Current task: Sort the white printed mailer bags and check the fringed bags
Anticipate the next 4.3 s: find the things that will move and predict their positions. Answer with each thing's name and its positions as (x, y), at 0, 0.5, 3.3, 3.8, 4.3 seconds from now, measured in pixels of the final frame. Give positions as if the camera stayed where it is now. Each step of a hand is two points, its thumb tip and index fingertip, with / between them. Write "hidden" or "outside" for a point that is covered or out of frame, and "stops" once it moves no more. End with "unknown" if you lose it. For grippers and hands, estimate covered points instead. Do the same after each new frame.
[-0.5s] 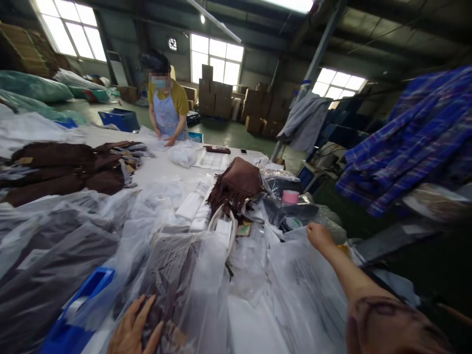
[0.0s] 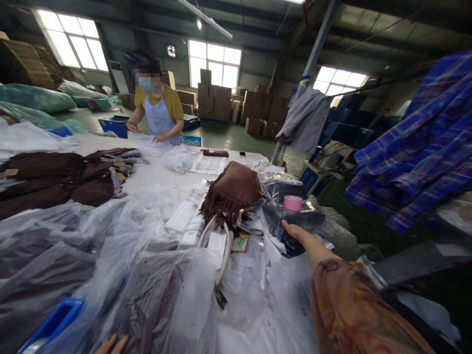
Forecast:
brown fringed bag with tag: (151, 300) (151, 300) (277, 203) (268, 212) (258, 229)
white printed mailer bag: (168, 303) (164, 353) hidden (162, 341) outside

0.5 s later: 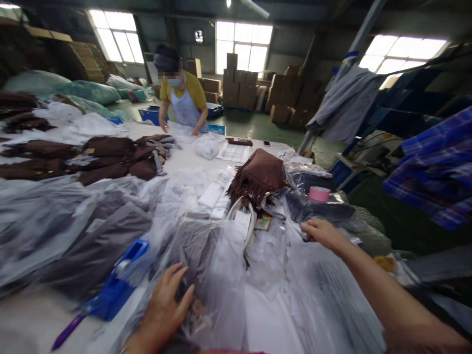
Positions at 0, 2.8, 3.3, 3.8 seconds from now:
brown fringed bag with tag: (193, 270) (302, 190) (292, 196) (284, 206)
white printed mailer bag: (204, 285) hidden (201, 280) (193, 300)
right hand: (299, 227)/(302, 235) (311, 178)/(314, 179) (293, 191)/(295, 188) (223, 306)/(227, 296)

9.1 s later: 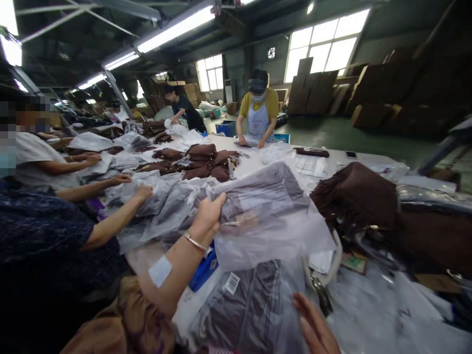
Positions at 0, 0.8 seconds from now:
brown fringed bag with tag: (257, 200) (258, 273)
white printed mailer bag: (265, 218) (266, 284)
left hand: (229, 193)/(227, 192) (276, 333)/(279, 318)
right hand: (310, 314)/(302, 289) (290, 323)/(291, 333)

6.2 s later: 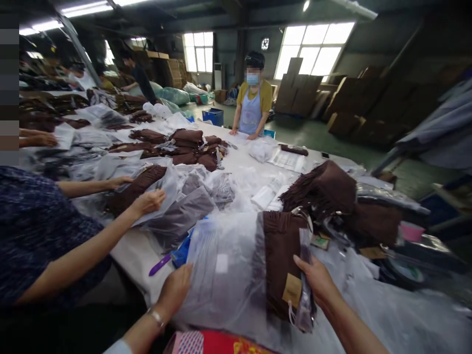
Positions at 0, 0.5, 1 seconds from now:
brown fringed bag with tag: (285, 264) (269, 198) (259, 187)
white printed mailer bag: (225, 272) (214, 255) (214, 256)
left hand: (191, 269)/(193, 272) (225, 207)/(224, 213) (190, 241)/(197, 252)
right hand: (294, 256)/(293, 251) (278, 193)/(279, 193) (254, 197)/(251, 193)

